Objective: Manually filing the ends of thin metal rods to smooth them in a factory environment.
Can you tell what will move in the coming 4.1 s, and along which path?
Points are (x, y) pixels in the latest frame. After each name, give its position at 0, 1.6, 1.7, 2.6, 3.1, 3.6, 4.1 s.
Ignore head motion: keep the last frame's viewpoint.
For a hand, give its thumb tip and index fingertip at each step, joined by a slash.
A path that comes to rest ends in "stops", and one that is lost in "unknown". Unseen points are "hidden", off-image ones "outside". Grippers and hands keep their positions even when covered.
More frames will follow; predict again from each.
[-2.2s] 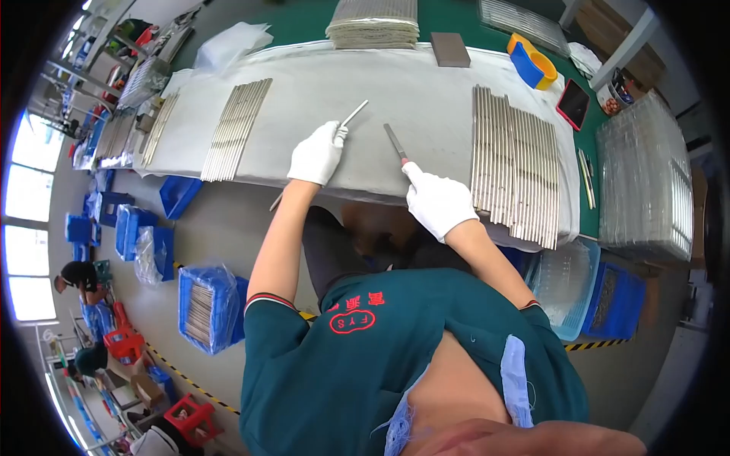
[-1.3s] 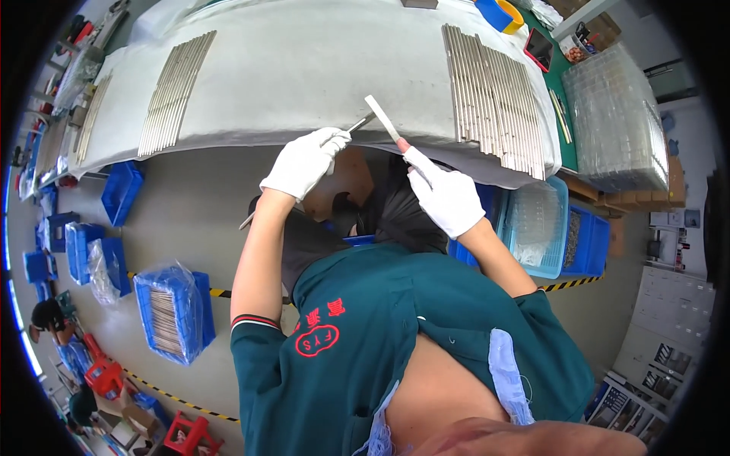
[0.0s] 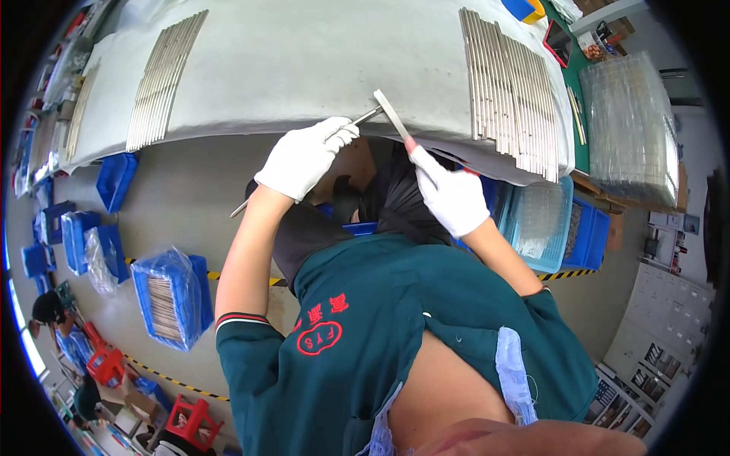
flat hand file with red handle: (397, 122) (387, 117) (381, 105) (398, 103) (388, 113) (399, 105) (390, 110)
thin metal rod: (305, 155) (316, 155) (317, 156) (315, 153) (316, 156) (365, 176) (366, 182)
left hand: (342, 141)/(347, 132) (348, 136)/(354, 135) (348, 136)/(354, 135) (349, 134)/(354, 132) (349, 133)/(356, 129) (379, 140)/(388, 133) (380, 138)/(387, 130)
right hand: (424, 169)/(407, 144) (417, 161)/(397, 132) (415, 158)/(396, 129) (424, 160)/(411, 129) (418, 159)/(402, 125) (417, 166)/(410, 140) (410, 164)/(398, 123)

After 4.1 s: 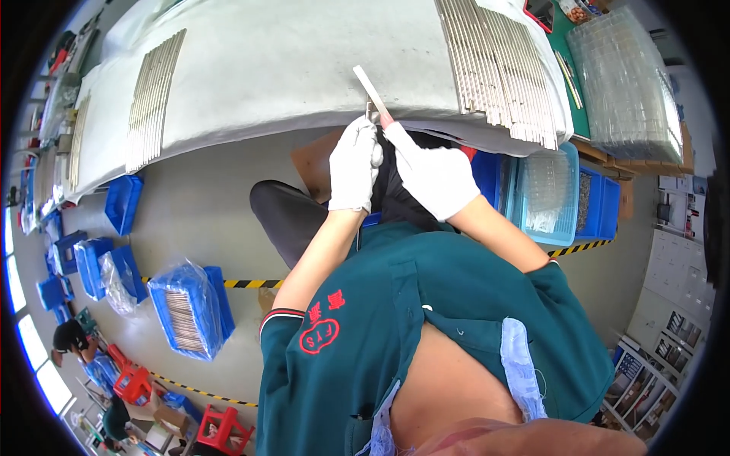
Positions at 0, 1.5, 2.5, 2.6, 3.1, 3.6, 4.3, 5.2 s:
flat hand file with red handle: (375, 98) hidden (392, 93) (390, 94) (402, 89) (406, 99) (383, 106) (378, 92)
thin metal rod: (363, 173) (401, 51) hidden hidden hidden hidden hidden hidden
thin metal rod: hidden hidden (180, 82) (192, 76) (274, 65) (310, 153) (297, 149) (297, 151)
left hand: (370, 127)/(377, 119) (422, 84)/(441, 69) (215, 71)/(199, 83) (226, 63)/(213, 72) (281, 59)/(280, 57) (333, 136)/(338, 147) (332, 124)/(335, 120) (340, 131)/(335, 119)
right hand: (404, 150)/(385, 110) (403, 160)/(400, 140) (405, 147)/(399, 108) (403, 147)/(396, 110) (413, 147)/(405, 108) (423, 151)/(414, 112) (414, 154)/(394, 121) (414, 144)/(392, 112)

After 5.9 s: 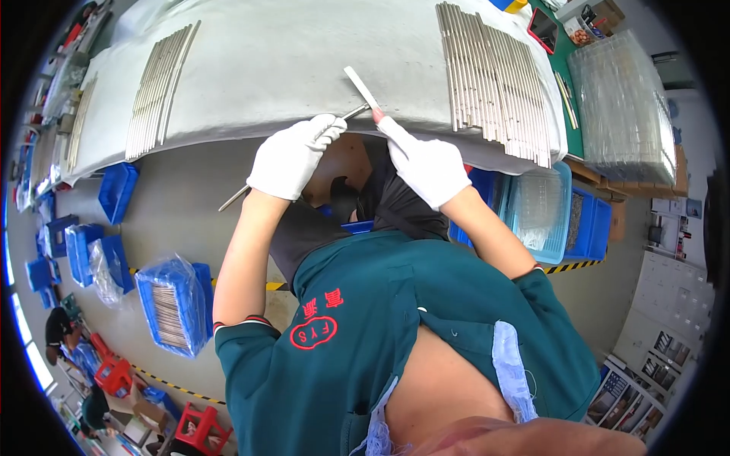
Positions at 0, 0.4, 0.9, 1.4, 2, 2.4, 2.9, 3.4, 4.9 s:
flat hand file with red handle: (368, 98) (397, 89) (375, 121) (372, 93) (385, 103) (375, 110) (367, 88) (377, 97) (399, 102)
thin metal rod: (293, 152) (298, 150) (297, 151) (296, 151) (326, 158) (356, 177) (364, 176) (362, 174) (330, 138)
left hand: (335, 135)/(335, 125) (336, 132)/(337, 127) (328, 135)/(336, 129) (330, 131)/(338, 127) (346, 143)/(352, 133) (364, 135)/(374, 130) (367, 133)/(374, 128) (366, 136)/(375, 130) (376, 133)/(375, 122)
right hand: (399, 151)/(379, 123) (415, 145)/(400, 113) (408, 165)/(385, 135) (404, 151)/(386, 122) (408, 158)/(398, 139) (400, 163)/(384, 126) (388, 147)/(374, 105) (400, 152)/(387, 115) (420, 159)/(415, 148)

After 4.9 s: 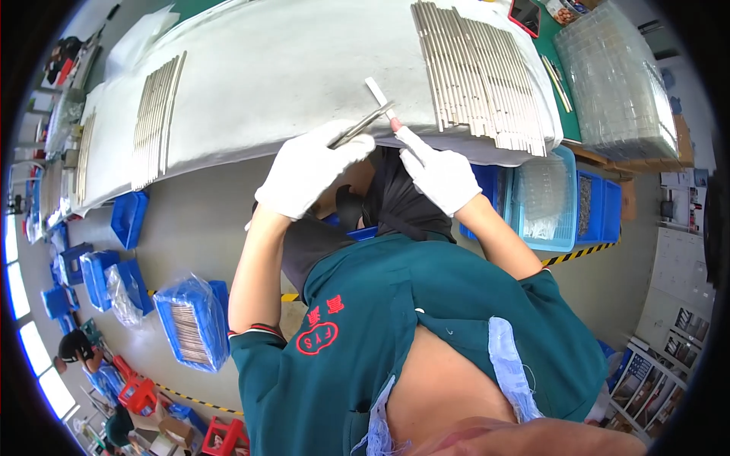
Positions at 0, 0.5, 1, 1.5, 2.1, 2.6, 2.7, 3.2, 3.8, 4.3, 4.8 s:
flat hand file with red handle: (386, 107) (378, 109) (371, 111) (380, 109) (384, 104) (387, 107) (389, 110) (383, 114) (362, 118) (369, 120) (376, 126)
thin metal rod: (317, 154) (425, 66) hidden hidden hidden hidden hidden hidden hidden hidden hidden
thin metal rod: (171, 111) (171, 111) (171, 111) (171, 111) (183, 107) (281, 150) (287, 162) stops
left hand: (360, 144)/(361, 133) (427, 77)/(436, 66) (503, 105)/(479, 79) (384, 50)/(351, 16) (202, 72)/(193, 79) (307, 119)/(304, 116) (315, 136)/(312, 137) (315, 140)/(319, 149) (320, 148)/(315, 140) (319, 148)/(313, 140) (318, 142)/(321, 144)
right hand: (413, 162)/(407, 151) (397, 160)/(396, 144) (382, 146)/(375, 128) (399, 156)/(390, 123) (401, 151)/(391, 114) (407, 157)/(397, 116) (412, 160)/(401, 120) (413, 167)/(395, 134) (407, 161)/(380, 137) (410, 166)/(387, 142) (413, 172)/(389, 146)

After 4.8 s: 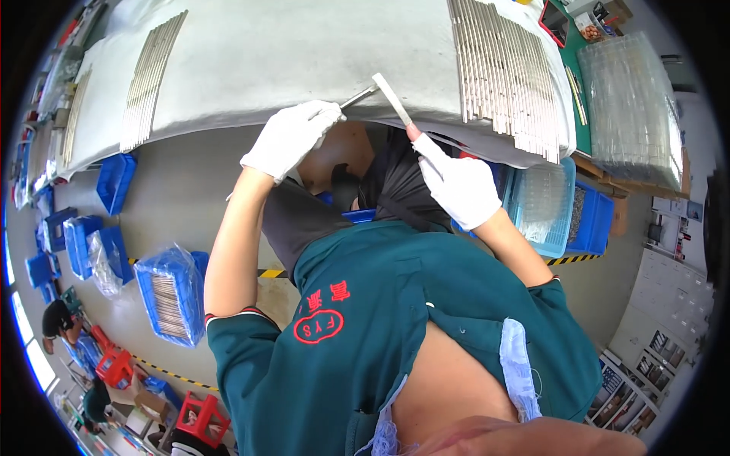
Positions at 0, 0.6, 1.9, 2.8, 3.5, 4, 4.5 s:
flat hand file with red handle: (398, 106) (377, 81) (388, 84) (381, 82) (395, 71) (379, 85) (421, 98)
thin metal rod: (299, 136) (302, 139) (307, 135) (368, 168) (369, 162) (366, 170) (401, 173)
left hand: (335, 113)/(335, 116) (336, 114)/(340, 119) (339, 110)/(345, 121) (374, 127)/(381, 118) (374, 126)/(382, 120) (371, 124)/(380, 118) (417, 178)/(417, 163)
right hand: (428, 159)/(409, 129) (411, 136)/(387, 105) (418, 136)/(398, 104) (406, 146)/(389, 104) (408, 134)/(399, 91) (400, 143)/(387, 100) (439, 144)/(419, 128)

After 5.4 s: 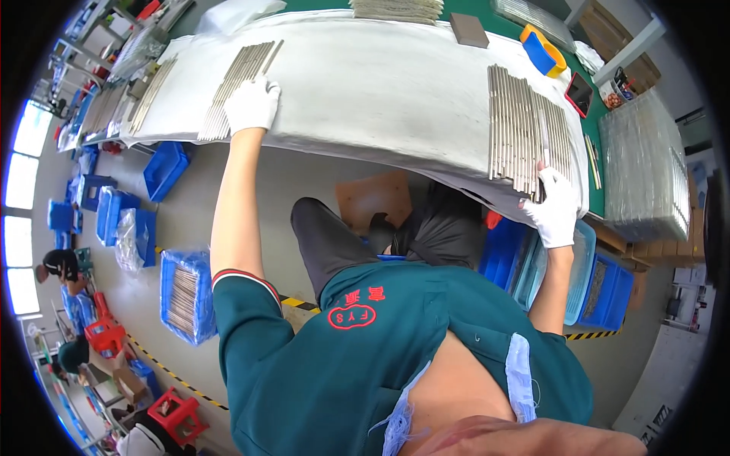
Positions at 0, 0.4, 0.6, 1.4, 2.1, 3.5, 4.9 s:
flat hand file with red handle: (544, 146) (550, 141) (557, 142) (441, 160) (427, 156) (429, 154) (450, 144)
thin metal rod: (254, 88) (290, 90) (327, 106) (357, 177) (359, 176) (358, 173) (369, 174)
left hand: (276, 84)/(264, 87) (300, 75)/(297, 79) (337, 101)/(338, 96) (384, 172)/(384, 163) (396, 166)/(398, 163) (394, 168)/(398, 161) (401, 164)/(402, 167)
right hand: (523, 201)/(543, 163) (541, 184)/(552, 161) (549, 179)/(552, 157) (458, 208)/(450, 177) (456, 209)/(444, 184) (455, 199)/(437, 172) (462, 202)/(459, 191)

